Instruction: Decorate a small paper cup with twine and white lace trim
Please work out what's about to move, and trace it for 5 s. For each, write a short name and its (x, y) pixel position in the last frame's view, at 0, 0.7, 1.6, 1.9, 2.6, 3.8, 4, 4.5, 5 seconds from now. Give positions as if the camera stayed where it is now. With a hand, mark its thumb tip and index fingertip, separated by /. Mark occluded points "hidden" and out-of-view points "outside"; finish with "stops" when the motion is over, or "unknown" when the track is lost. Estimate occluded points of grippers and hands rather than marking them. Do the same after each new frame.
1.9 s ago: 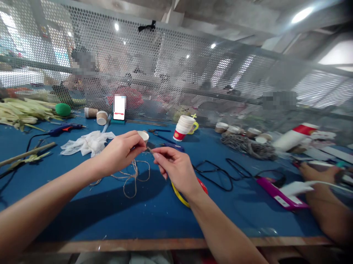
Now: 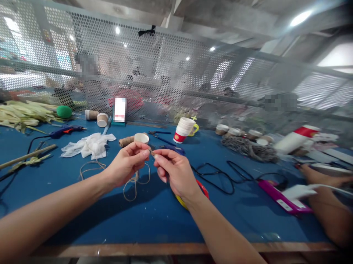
left hand: (151, 152)/(147, 150) (152, 154)/(149, 150) (151, 153)/(148, 153) (150, 152)/(146, 153) (151, 154)/(148, 154) (149, 152)/(146, 155) (150, 153)/(147, 155) (151, 154)/(148, 157) (152, 156)/(154, 153)
right hand: (155, 155)/(152, 153) (155, 159)/(153, 157) (151, 158)/(153, 159) (153, 156)/(154, 159) (152, 158)/(154, 160) (151, 157)/(152, 155) (150, 158)/(153, 159) (154, 155)/(156, 159) (153, 157)/(156, 160)

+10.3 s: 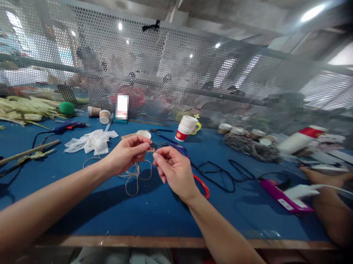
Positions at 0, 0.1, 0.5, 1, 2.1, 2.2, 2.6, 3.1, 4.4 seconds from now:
left hand: (150, 144)/(150, 143) (151, 147)/(148, 145) (150, 145)/(143, 148) (150, 148)/(147, 149) (156, 152)/(148, 156) (156, 151)/(147, 155) (155, 156)/(151, 152) (153, 153)/(147, 151) (153, 151)/(148, 150)

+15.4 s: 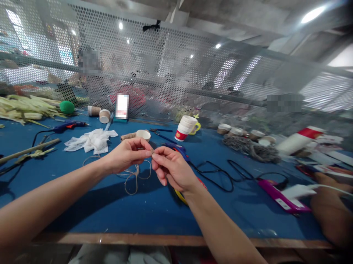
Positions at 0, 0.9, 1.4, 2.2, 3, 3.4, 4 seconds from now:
right hand: (153, 154)/(154, 156) (151, 153)/(151, 157) (153, 155)/(154, 157) (149, 150)/(151, 154) (152, 150)/(155, 156) (148, 152)/(150, 150) (151, 152)/(152, 154)

